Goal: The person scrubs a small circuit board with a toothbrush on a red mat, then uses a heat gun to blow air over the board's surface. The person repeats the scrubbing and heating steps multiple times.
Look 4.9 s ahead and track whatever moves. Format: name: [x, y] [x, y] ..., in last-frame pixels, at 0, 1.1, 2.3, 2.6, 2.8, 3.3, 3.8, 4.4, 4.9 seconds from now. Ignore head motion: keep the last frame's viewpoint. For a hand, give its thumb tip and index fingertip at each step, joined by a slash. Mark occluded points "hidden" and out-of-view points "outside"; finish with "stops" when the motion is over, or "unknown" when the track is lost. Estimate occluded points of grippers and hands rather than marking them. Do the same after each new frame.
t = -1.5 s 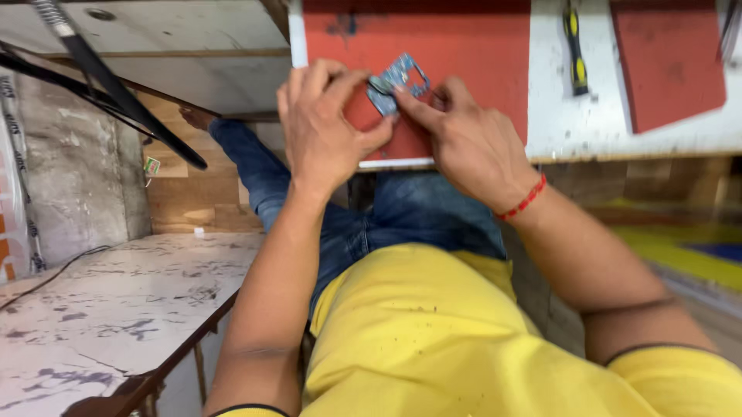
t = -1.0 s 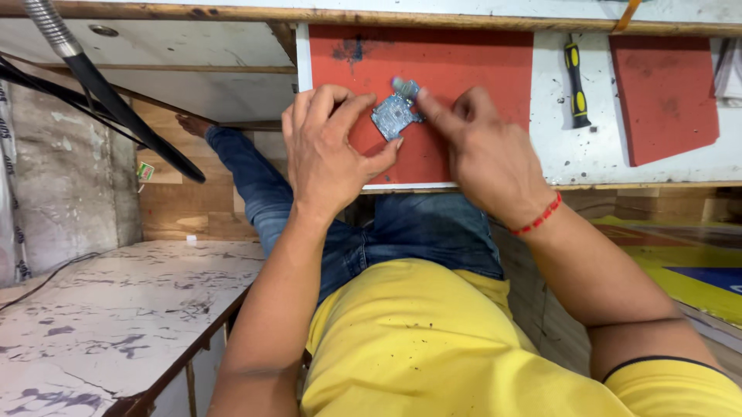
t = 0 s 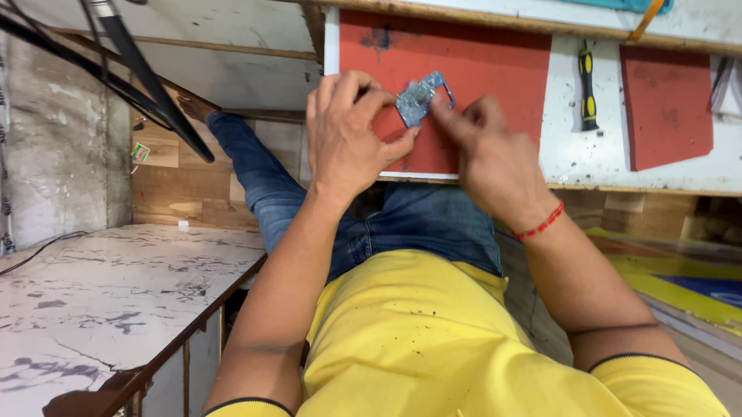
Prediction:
purple toothbrush: [436, 103] [424, 121] [447, 92] [442, 87] [442, 93] [434, 104] [433, 121] [428, 109] [437, 106]
left hand: [410, 136]/[392, 111] [407, 127]/[392, 95] [408, 131]/[396, 110] [414, 142]/[408, 123] [415, 152]/[412, 124] [415, 150]/[413, 122] [415, 150]/[410, 125] [408, 135]/[399, 96] [405, 140]/[395, 103]

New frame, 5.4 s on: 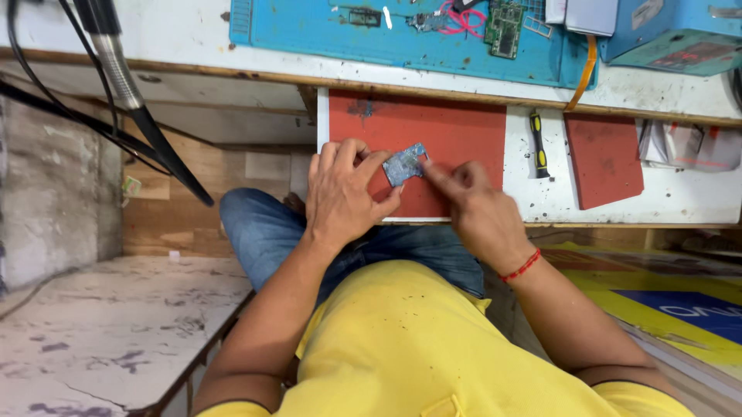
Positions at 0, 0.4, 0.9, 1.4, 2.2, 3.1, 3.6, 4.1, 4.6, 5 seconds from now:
purple toothbrush: [424, 164] [414, 172] [416, 176] [418, 169] [420, 180] [410, 171] [410, 173] [404, 153] [412, 157] [413, 143]
small blue circuit board: [406, 163] [410, 154] [415, 157] [411, 159] [412, 164] [407, 156] [408, 153] [405, 150] [403, 148] [398, 149]
left hand: [397, 187]/[390, 149] [397, 180]/[389, 147] [408, 186]/[394, 153] [405, 185]/[387, 152] [406, 190]/[384, 154] [399, 181]/[378, 150] [398, 181]/[380, 147] [399, 180]/[381, 149] [397, 177]/[378, 158] [397, 176]/[374, 149]
right hand: [455, 189]/[424, 155] [450, 189]/[419, 158] [442, 205]/[419, 171] [451, 195]/[422, 159] [452, 202]/[425, 166] [448, 194]/[417, 161] [448, 198]/[413, 163] [439, 195]/[411, 159] [443, 185]/[416, 151] [439, 185]/[412, 149]

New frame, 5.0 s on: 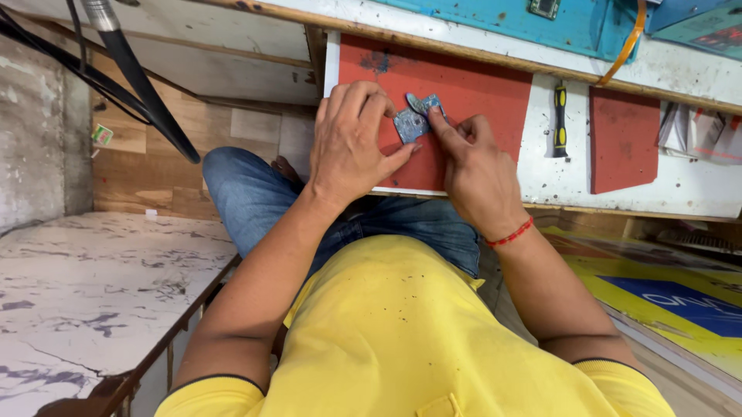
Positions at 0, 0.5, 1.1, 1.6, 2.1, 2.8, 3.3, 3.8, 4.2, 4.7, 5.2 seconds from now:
purple toothbrush: [432, 115] [421, 131] [439, 113] [448, 111] [441, 117] [442, 139] [432, 136] [437, 128] [451, 105] [441, 115] [438, 126]
small blue circuit board: [417, 119] [423, 119] [420, 118] [417, 114] [422, 116] [436, 112] [439, 111] [442, 107] [444, 101] [442, 106] [440, 113]
left hand: [412, 150]/[392, 117] [411, 147]/[393, 111] [415, 145]/[397, 113] [410, 146]/[397, 122] [412, 150]/[396, 122] [422, 137]/[412, 113] [420, 140]/[409, 115] [421, 138]/[410, 120] [423, 139]/[413, 113] stops
right hand: [455, 163]/[431, 121] [451, 160]/[425, 123] [461, 159]/[435, 119] [468, 156]/[446, 116] [465, 169]/[442, 126] [469, 173]/[444, 124] [467, 170]/[439, 128] [464, 169]/[442, 125] [470, 157]/[447, 113] stops

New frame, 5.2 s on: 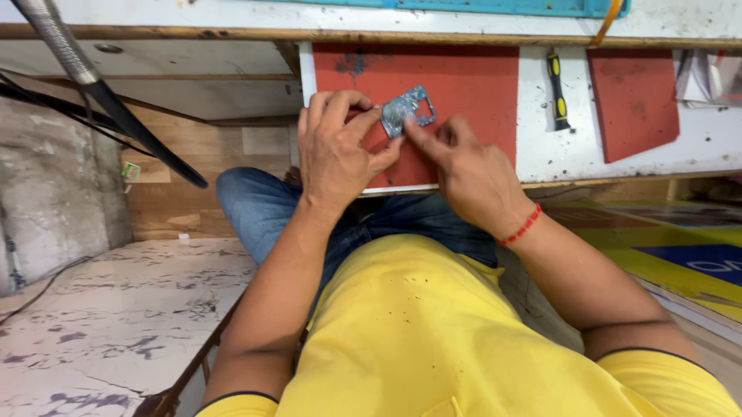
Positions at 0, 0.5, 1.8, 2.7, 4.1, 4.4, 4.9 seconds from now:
purple toothbrush: [409, 124] [405, 124] [435, 93] [423, 115] [406, 120] [411, 104] [420, 132]
right hand: [449, 152]/[415, 113] [442, 150]/[408, 114] [456, 138]/[430, 96] [447, 133]/[421, 94] [442, 158]/[409, 119] [442, 154]/[415, 110] [437, 144]/[410, 103]

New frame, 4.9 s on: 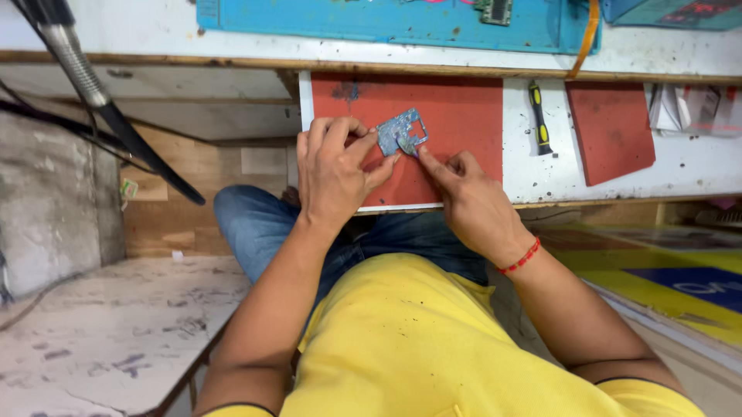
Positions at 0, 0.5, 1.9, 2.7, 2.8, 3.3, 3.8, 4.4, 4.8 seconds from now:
purple toothbrush: [421, 154] [410, 148] [374, 181] [362, 167] [364, 185] [370, 158] [366, 186] [373, 179] [366, 181]
small blue circuit board: [400, 132] [397, 136] [388, 150] [382, 134] [385, 134] [387, 139] [386, 134] [380, 135] [384, 129]
left hand: [393, 149]/[380, 125] [387, 163]/[372, 140] [365, 202]/[377, 178] [354, 203]/[350, 168] [356, 202]/[350, 163] [363, 192]/[357, 164] [357, 198]/[351, 173] [369, 208]/[362, 187] [358, 206]/[353, 177]
right hand: [436, 165]/[412, 126] [444, 171]/[413, 137] [399, 143]/[382, 132] [406, 153]/[385, 120] [409, 145]/[388, 113] [407, 155]/[393, 119] [410, 148]/[394, 113] stops

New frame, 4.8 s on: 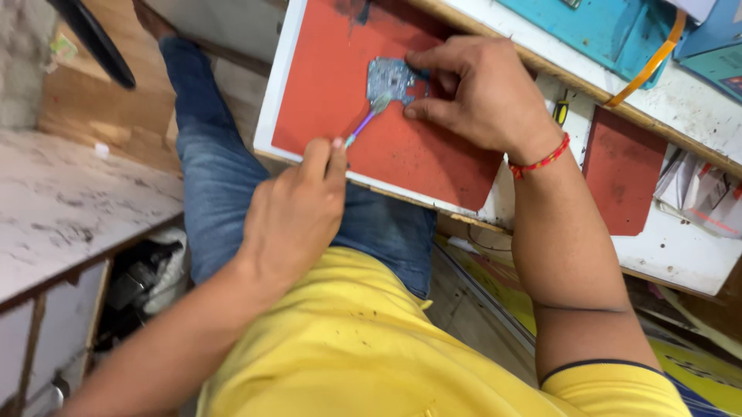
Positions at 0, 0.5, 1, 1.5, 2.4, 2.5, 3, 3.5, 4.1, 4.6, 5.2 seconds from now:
purple toothbrush: [350, 139] [354, 125] [361, 131] [356, 112] [361, 146] [358, 100] [347, 110] [355, 103] [359, 133] [342, 111] [352, 126]
left hand: [329, 166]/[335, 128] [330, 154]/[344, 118] [336, 155]/[348, 113] [335, 158]/[344, 127] [339, 159]/[353, 121] [336, 153]/[348, 115] [334, 145]/[344, 116] [333, 143]/[347, 114] [334, 149]/[347, 121] [321, 155]/[336, 119] [326, 153]/[341, 123]
right hand: [412, 113]/[415, 61] [419, 107]/[419, 70] [415, 111]/[413, 65] [416, 118]/[412, 70] [421, 112]/[418, 63] [416, 117]/[414, 71] [423, 113]/[420, 67] [425, 110]/[415, 60] [424, 109]/[414, 64] [423, 115]/[413, 66] [427, 116]/[414, 69]

